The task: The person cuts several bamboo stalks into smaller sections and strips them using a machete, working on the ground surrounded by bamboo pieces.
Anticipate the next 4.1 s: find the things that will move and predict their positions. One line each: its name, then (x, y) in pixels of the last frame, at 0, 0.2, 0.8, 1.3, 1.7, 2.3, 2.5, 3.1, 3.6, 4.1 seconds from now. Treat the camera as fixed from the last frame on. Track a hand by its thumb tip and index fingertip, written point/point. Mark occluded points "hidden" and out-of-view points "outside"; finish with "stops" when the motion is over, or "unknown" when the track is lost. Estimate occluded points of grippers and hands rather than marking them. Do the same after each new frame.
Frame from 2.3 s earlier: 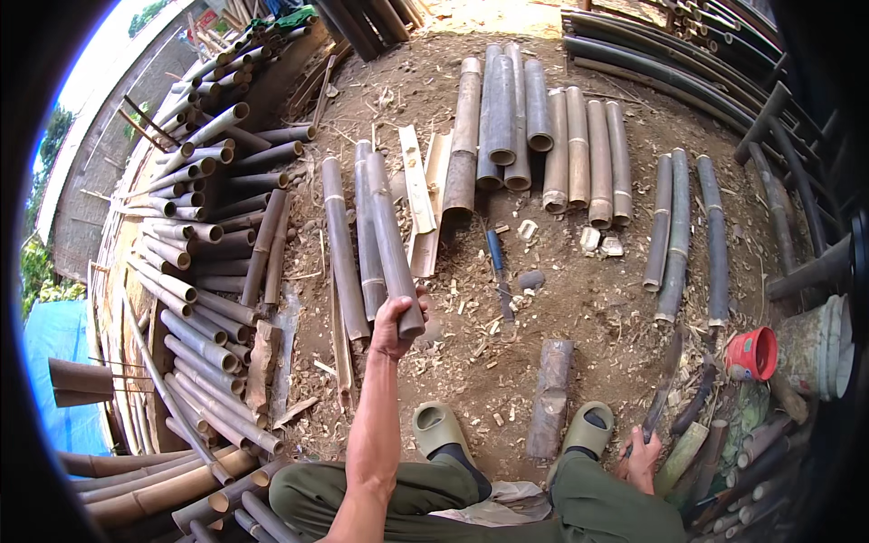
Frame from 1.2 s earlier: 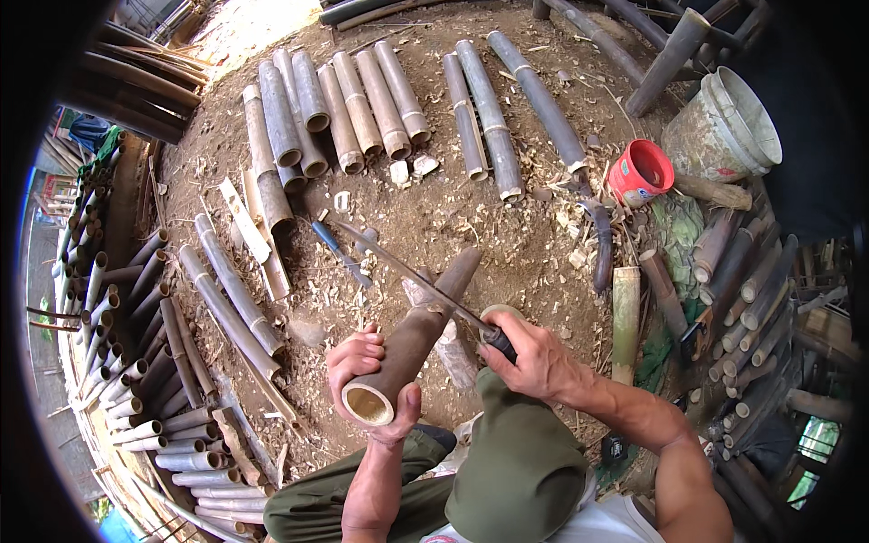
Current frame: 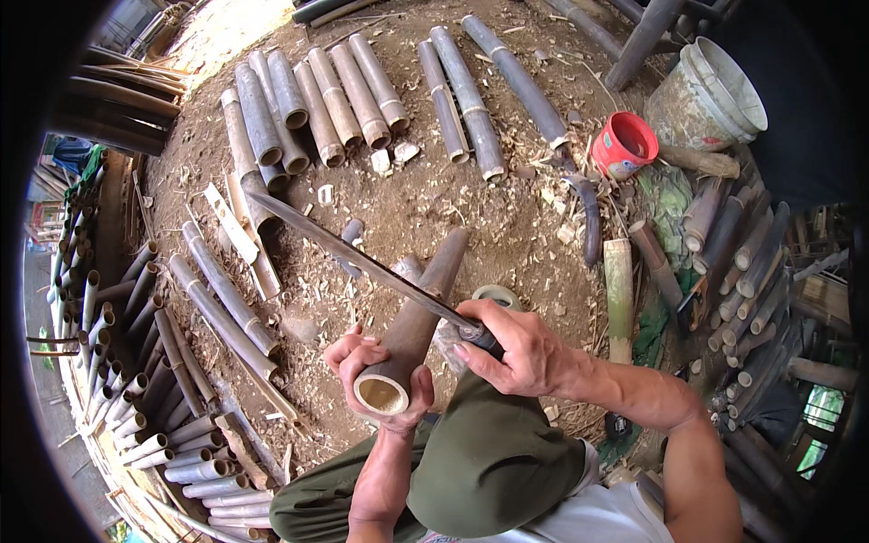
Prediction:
brown bamboo tube: (417, 319) (422, 322) (424, 318) (408, 304) (201, 265) (363, 345) stops
machete with a dark handle: (373, 269) (409, 281) (399, 275) (485, 243) (504, 226) (441, 290) (433, 306) (402, 310) (432, 300) (389, 295)
left hand: (433, 362)/(378, 347) (433, 365)/(379, 349) (435, 362)/(380, 347) (427, 321)/(369, 300) (223, 257)/(213, 232) (392, 350)/(386, 326) (383, 354)/(379, 331) (380, 350)/(372, 336) stops
right hand: (464, 346)/(466, 311) (473, 328)/(478, 304) (473, 318)/(477, 298) (513, 286)/(526, 276) (526, 283)/(533, 274) (487, 322)/(490, 302) (482, 329)/(485, 308) (458, 325)/(455, 308) (476, 322)/(479, 305) (443, 325)/(441, 305)

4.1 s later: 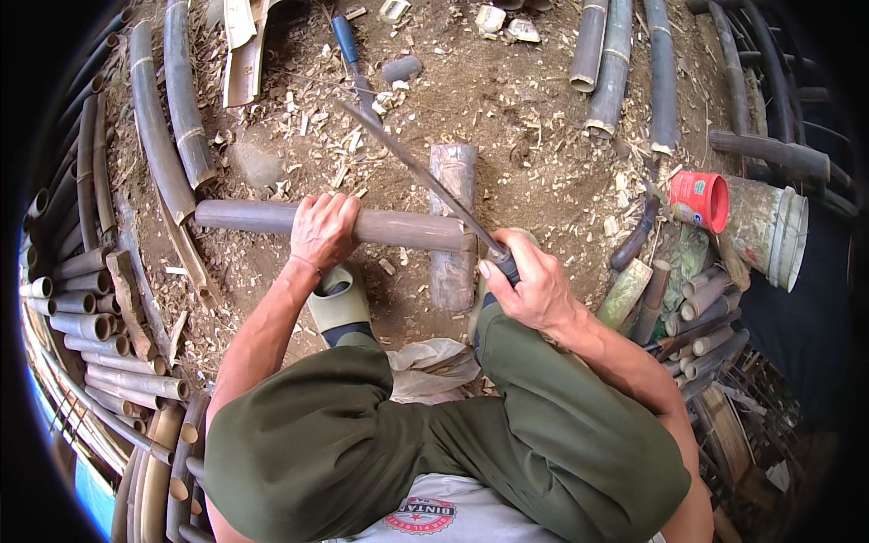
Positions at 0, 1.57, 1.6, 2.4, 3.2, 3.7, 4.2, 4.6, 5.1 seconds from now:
machete with a dark handle: (429, 182) (447, 198) (436, 201) (457, 206) (460, 203) (457, 208) (428, 173) (423, 175) (441, 212)
left hand: (349, 224)/(352, 207) (354, 242)/(355, 215) (356, 242)/(357, 215) (354, 239)/(353, 214) (351, 222)/(357, 195) (351, 234)/(361, 204) (351, 236)/(353, 211) (351, 229)/(351, 208) (352, 222)/(355, 208)
right hand: (485, 264)/(496, 237) (489, 260)/(501, 237) (492, 257)/(503, 235) (497, 259)/(509, 241) (501, 249)/(512, 234) (504, 265)/(515, 242) (491, 263)/(502, 237) (488, 272)/(502, 248) (497, 270)/(509, 249)

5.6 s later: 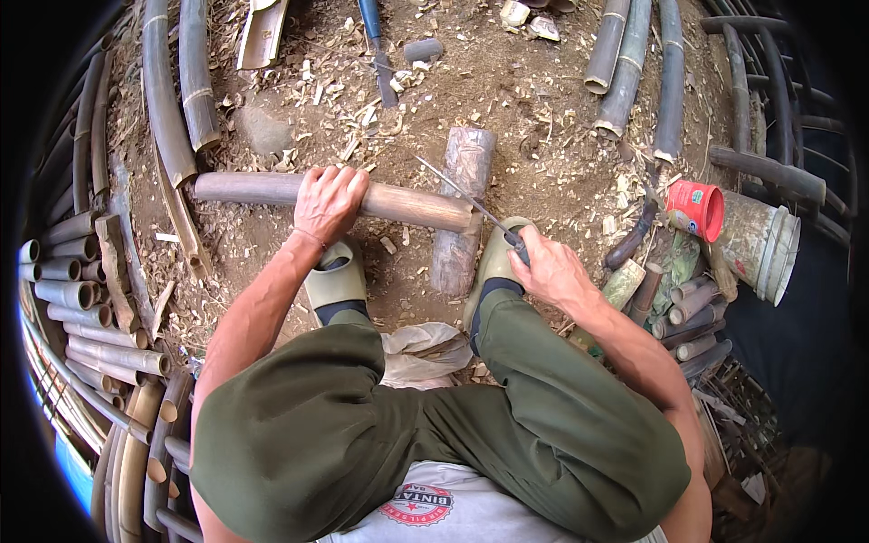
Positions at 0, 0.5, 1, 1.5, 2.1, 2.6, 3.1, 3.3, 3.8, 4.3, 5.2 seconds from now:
machete with a dark handle: (470, 201) (470, 201) (478, 192) (457, 183) (476, 193) (459, 182) (455, 147) (471, 191) (453, 150) (475, 194) (475, 193)
left hand: (350, 193)/(358, 178) (348, 202)/(355, 174) (359, 216)/(374, 189) (359, 220)/(366, 191) (367, 218)/(369, 191) (360, 217)/(364, 194) (357, 203)/(365, 189) (362, 203)/(370, 185) (361, 206)/(366, 188) (352, 217)/(367, 181) (357, 201)/(361, 182)
right hand: (511, 260)/(524, 245) (513, 252)/(525, 241) (517, 265)/(529, 245) (507, 262)/(520, 238) (514, 256)/(524, 239) (506, 252)/(515, 234) (504, 256)/(514, 233) (510, 253)/(520, 242) (500, 244)/(510, 224) (510, 250)/(519, 237) (515, 253)/(526, 240)

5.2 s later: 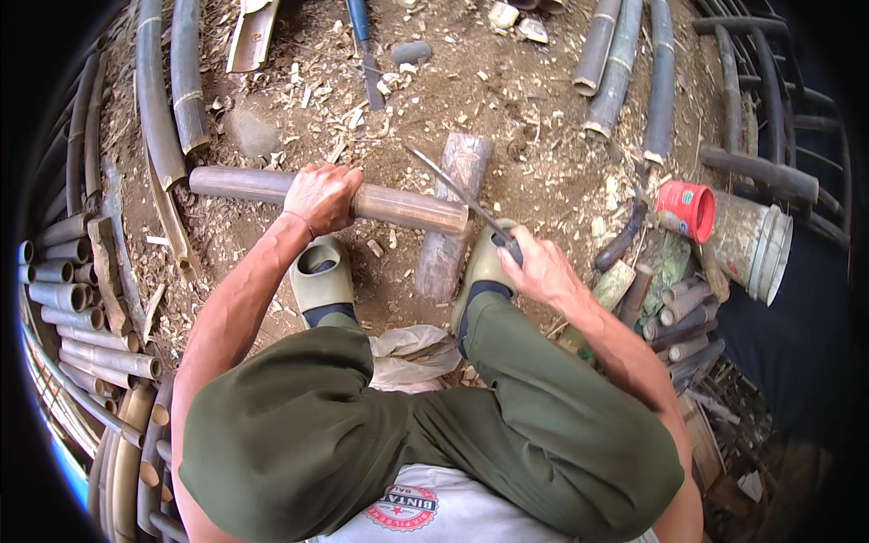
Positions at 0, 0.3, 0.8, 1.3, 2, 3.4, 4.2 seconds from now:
brown bamboo tube: (330, 194) (328, 196) (325, 202) (327, 202) (381, 184) (459, 298) (457, 290)
machete with a dark handle: (462, 195) (452, 199) (444, 186) (444, 156) (616, 197) (454, 242) (447, 236)
left hand: (344, 205)/(348, 186) (346, 198)/(348, 188) (343, 198)/(347, 184) (343, 201)/(348, 182) (358, 213)/(349, 188) (432, 285)/(470, 304) (432, 273)/(474, 300)
right hand: (501, 256)/(513, 243) (499, 251)/(508, 236) (491, 258)/(501, 243) (488, 257)/(500, 239) (587, 253)/(596, 249) (505, 273)/(514, 265) (499, 266)/(510, 259)

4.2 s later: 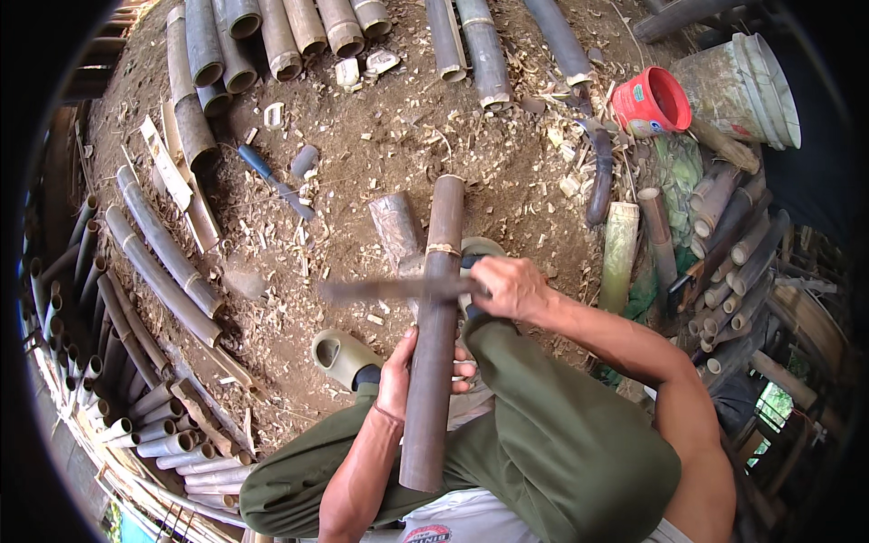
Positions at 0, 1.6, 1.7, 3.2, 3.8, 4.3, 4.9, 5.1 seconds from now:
brown bamboo tube: (434, 330) (429, 318) (431, 316) (426, 313) (422, 312) (416, 309) (302, 229) (203, 196)
machete with a dark handle: (411, 288) (404, 268) (417, 220) (398, 271) (388, 288) (393, 253) (526, 177) (526, 188)
left hand: (404, 327)/(456, 330) (402, 323)/(452, 325) (401, 321)/(453, 324) (394, 324)/(447, 326) (388, 323)/(439, 327) (382, 322)/(441, 318) (315, 250)/(311, 225) (159, 217)/(172, 178)
right hand: (472, 288)/(479, 275) (462, 275)/(470, 269) (473, 251)/(483, 248) (459, 273)/(466, 263) (459, 261)/(465, 252) (456, 256)/(465, 250) (524, 231)/(529, 239) (533, 254)/(538, 253)

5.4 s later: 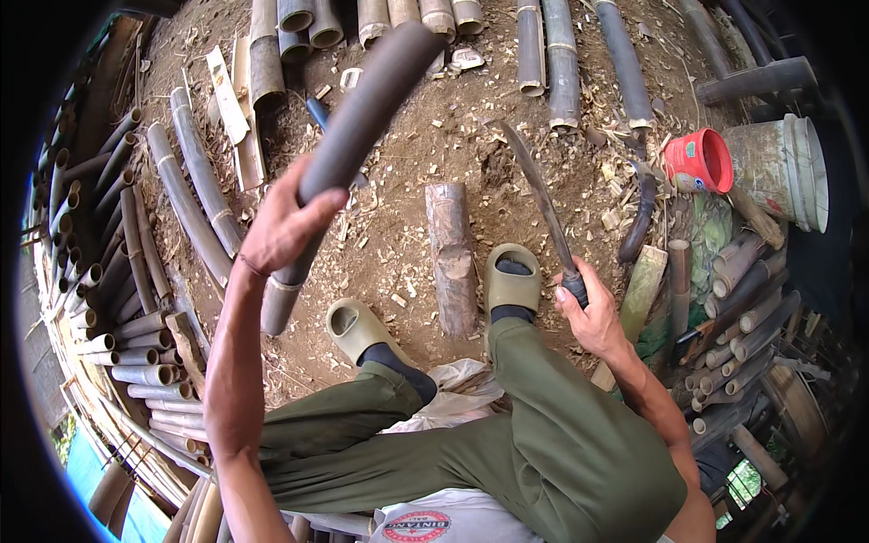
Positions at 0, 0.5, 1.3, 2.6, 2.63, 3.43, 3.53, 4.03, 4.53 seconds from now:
brown bamboo tube: (333, 166) (332, 300) (324, 317) (330, 316) (332, 315) (328, 307) (327, 306) (332, 317) (328, 315)
machete with a dark handle: (546, 206) (458, 241) (408, 213) (389, 212) (407, 226) (458, 247) (452, 231) (456, 236) (443, 232)
left hand: (345, 207)/(329, 177) (367, 315)/(345, 292) (379, 325)/(341, 312) (388, 324)/(360, 304) (391, 323)/(360, 304) (372, 313)/(341, 291) (369, 308)/(340, 287) (369, 323)/(346, 290) (379, 324)/(356, 295)
right hand: (557, 289)/(569, 258) (503, 296)/(510, 269) (468, 287)/(477, 258) (472, 286)/(478, 260) (474, 286)/(480, 261) (481, 273)/(490, 256) (489, 276)/(497, 260) (491, 281)/(501, 267) (482, 276)/(491, 258)

